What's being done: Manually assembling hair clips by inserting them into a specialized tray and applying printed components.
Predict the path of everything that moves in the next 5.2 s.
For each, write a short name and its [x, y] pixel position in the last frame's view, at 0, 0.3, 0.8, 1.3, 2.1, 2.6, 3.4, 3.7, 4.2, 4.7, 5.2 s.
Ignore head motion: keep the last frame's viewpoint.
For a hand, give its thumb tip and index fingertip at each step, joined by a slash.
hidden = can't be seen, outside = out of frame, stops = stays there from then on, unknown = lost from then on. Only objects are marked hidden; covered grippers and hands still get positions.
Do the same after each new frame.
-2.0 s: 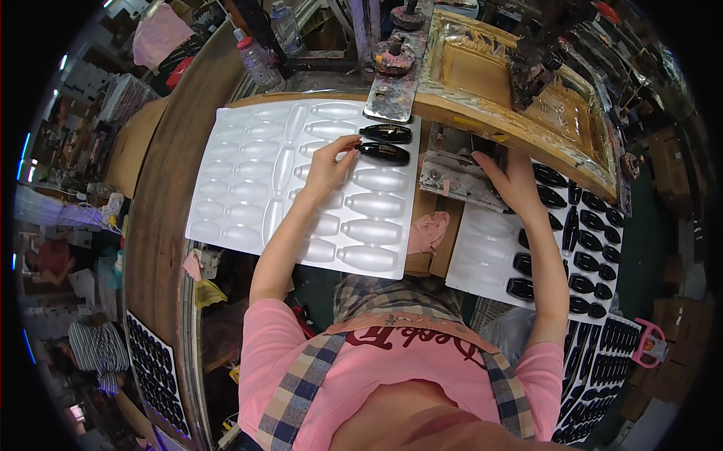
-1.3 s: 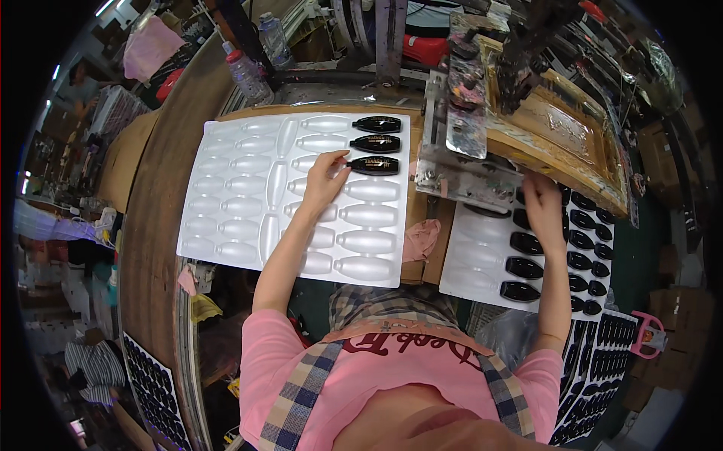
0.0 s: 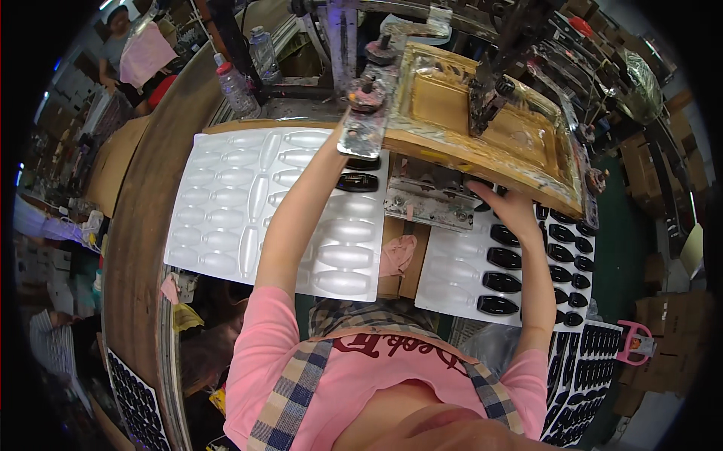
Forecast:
glossy black oval shell: hidden [351, 179] [353, 203] stops
glossy black oval shell: [479, 184] [464, 183] hidden hidden [336, 188] [349, 225] stops
glossy black oval shell: hidden hidden hidden [512, 205] hidden hidden hidden hidden hidden [335, 230] [346, 252]
glossy black oval shell: [497, 304] [497, 304] [497, 304] [497, 304] [497, 304] [497, 304] [499, 297] [526, 253] [513, 197] hidden hidden
left hand: [397, 94]/[398, 88] [319, 160]/[322, 160] [328, 191]/[325, 194] [364, 145]/[363, 134] [312, 157]/[317, 154] [325, 210]/[322, 220] [330, 193]/[318, 190] [400, 143]/[405, 123] [406, 97]/[406, 88] [305, 207]/[308, 207] [320, 240]/[317, 249]
right hand: [471, 189]/[484, 166] [440, 187]/[452, 162] [489, 209]/[494, 197] [500, 219]/[510, 199] [443, 187]/[457, 169] [511, 246]/[512, 226] [504, 315]/[511, 293] [516, 268]/[534, 238] [504, 209]/[518, 188] [443, 190]/[457, 163] [500, 259]/[505, 244]

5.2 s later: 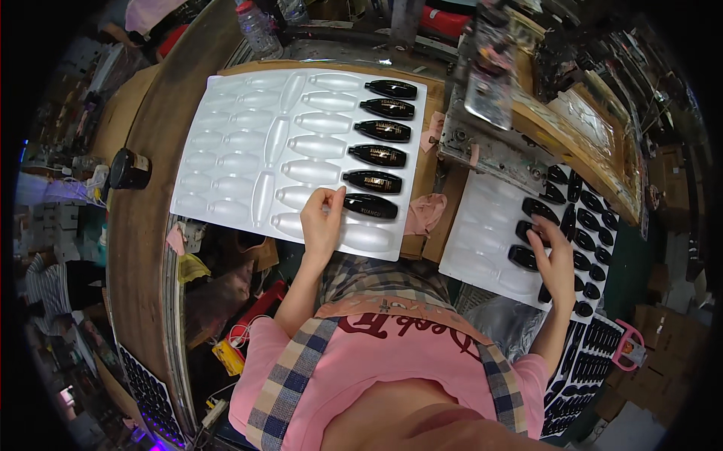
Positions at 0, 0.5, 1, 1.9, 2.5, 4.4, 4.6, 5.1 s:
glossy black oval shell: [523, 258] [530, 255] [564, 194] hidden hidden [336, 81] stops
glossy black oval shell: [540, 211] [540, 211] [540, 211] [540, 211] [540, 211] [536, 210] [551, 207] [529, 158]
left hand: [342, 192]/[338, 201] [339, 185]/[329, 192] [463, 70]/[463, 54] [336, 223]/[334, 226] [333, 214]/[322, 225] [312, 76]/[309, 71] [359, 74]/[356, 59] [445, 36]/[447, 29]
right hand: [532, 235]/[538, 220] [530, 265]/[542, 246] [549, 207]/[568, 177] [545, 182]/[549, 167] [536, 244]/[545, 223] [534, 224]/[550, 201] [545, 222]/[560, 202] [516, 158]/[529, 131]

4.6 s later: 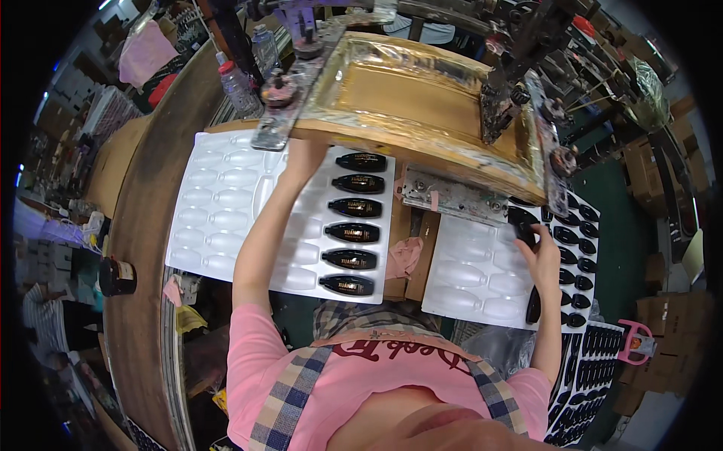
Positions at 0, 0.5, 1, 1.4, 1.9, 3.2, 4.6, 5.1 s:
glossy black oval shell: [524, 232] [496, 193] hidden hidden hidden [305, 180] stops
glossy black oval shell: [521, 215] [519, 216] [518, 217] [517, 218] [530, 207] hidden [302, 194] [296, 202]
left hand: [332, 131]/[327, 116] [403, 88]/[405, 80] [285, 137]/[285, 142] [286, 146]/[281, 152] [422, 128]/[424, 114] [284, 163]/[278, 159] [275, 181]/[274, 186] [315, 154]/[311, 150]
right hand: [522, 247]/[535, 225] [482, 194]/[493, 165] [512, 205]/[523, 186] [516, 227]/[526, 205] [522, 218]/[534, 196] [487, 212]/[495, 186] [515, 191]/[518, 182] [518, 206]/[529, 193]

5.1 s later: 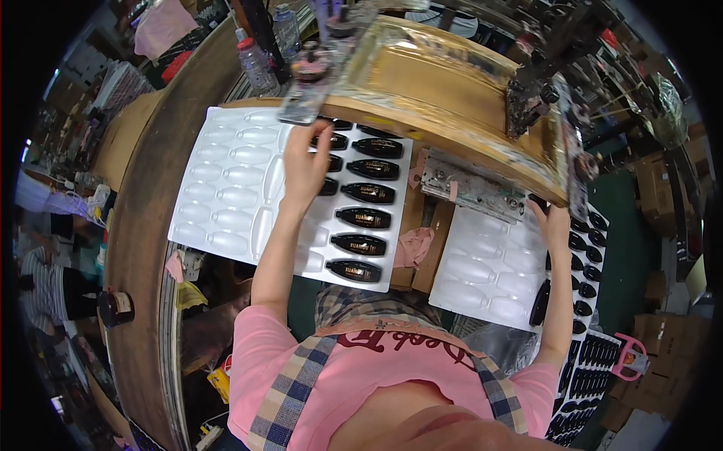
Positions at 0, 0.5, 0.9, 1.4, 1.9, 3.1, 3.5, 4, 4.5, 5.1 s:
glossy black oval shell: hidden hidden [308, 181] [308, 207] [298, 208] stops
glossy black oval shell: [539, 204] hidden hidden hidden hidden [294, 230] stops
glossy black oval shell: hidden hidden hidden hidden [538, 202] hidden hidden [468, 164] [434, 164] [385, 167]
glossy black oval shell: hidden hidden hidden hidden hidden hidden hidden hidden [517, 185] [474, 168]
left hand: [329, 134]/[325, 130] [439, 93]/[437, 81] [278, 161]/[279, 159] [281, 197]/[277, 195] [433, 130]/[433, 119] [274, 217]/[273, 224] [271, 214]/[263, 221] [421, 136]/[423, 124] [427, 79]/[427, 70] [371, 120]/[378, 121]
right hand: [533, 206]/[546, 194] [498, 185]/[510, 161] [527, 187]/[530, 173] [538, 182]/[540, 173] [531, 209]/[539, 196] [537, 204]/[543, 186] [522, 174]/[524, 164] [497, 162]/[507, 147] [505, 192]/[519, 169] [462, 185]/[474, 153]

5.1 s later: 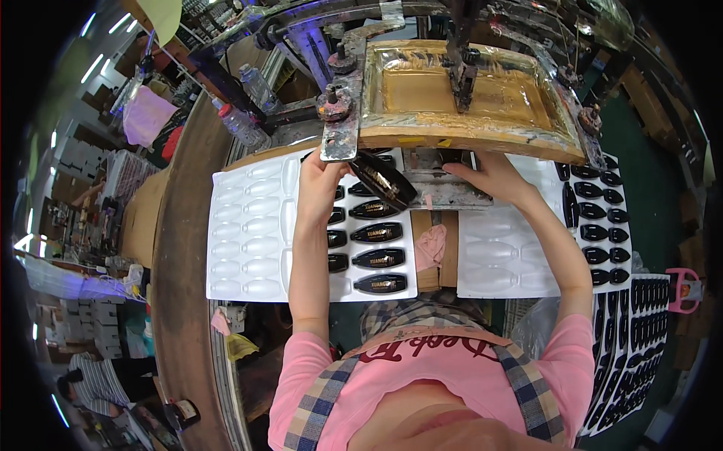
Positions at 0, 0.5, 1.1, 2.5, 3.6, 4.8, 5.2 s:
glossy black oval shell: [382, 180] [414, 217] [426, 266] [438, 266] [333, 286] [325, 286] [325, 286]
glossy black oval shell: [454, 158] hidden hidden [453, 148] [453, 148] hidden [281, 170]
left hand: [343, 148]/[351, 146] [361, 189]/[369, 188] [368, 256]/[369, 251] [385, 259]/[385, 249] [307, 289]/[306, 288] [328, 117]/[331, 111] [263, 178]/[267, 185]
right hand: [451, 178]/[454, 142] [445, 266]/[465, 221] [457, 277]/[467, 241] [470, 279]/[477, 241] [579, 251]/[589, 239] [461, 166]/[470, 132] [473, 169]/[479, 139]

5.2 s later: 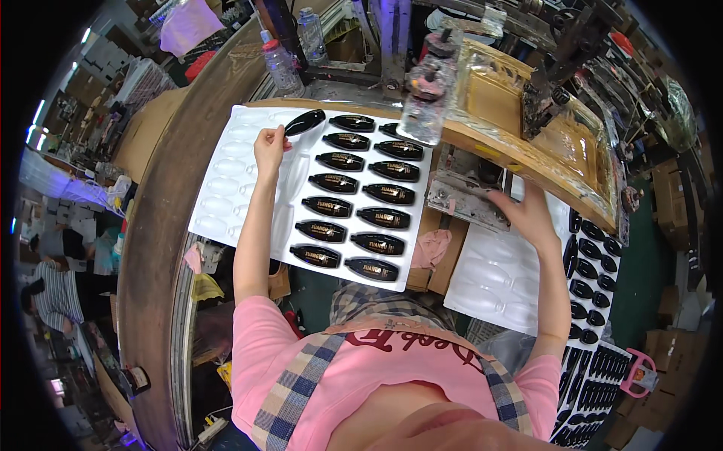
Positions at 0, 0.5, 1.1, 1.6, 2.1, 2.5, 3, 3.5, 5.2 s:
glossy black oval shell: hidden hidden hidden [487, 171] [341, 127] [287, 168] [294, 174] stops
glossy black oval shell: hidden hidden [575, 211] [567, 218] hidden hidden hidden [490, 171] [490, 171]
glossy black oval shell: [568, 258] [568, 258] [568, 258] [568, 258] [568, 258] [570, 258] [572, 257] [569, 233] hidden
left hand: [283, 125]/[283, 133] [290, 130]/[288, 134] [328, 120]/[323, 113] [458, 107]/[459, 98] [300, 131]/[304, 132] [266, 178]/[269, 185] [280, 187]/[271, 182] [442, 133]/[439, 125] [271, 250]/[265, 251]
right hand: [497, 192]/[512, 166] [562, 234]/[575, 211] [571, 219]/[586, 211] [574, 213]/[575, 207] [482, 183]/[492, 164] [546, 208]/[557, 191] [566, 269]/[584, 256] [579, 246]/[578, 228] [557, 248]/[568, 228]

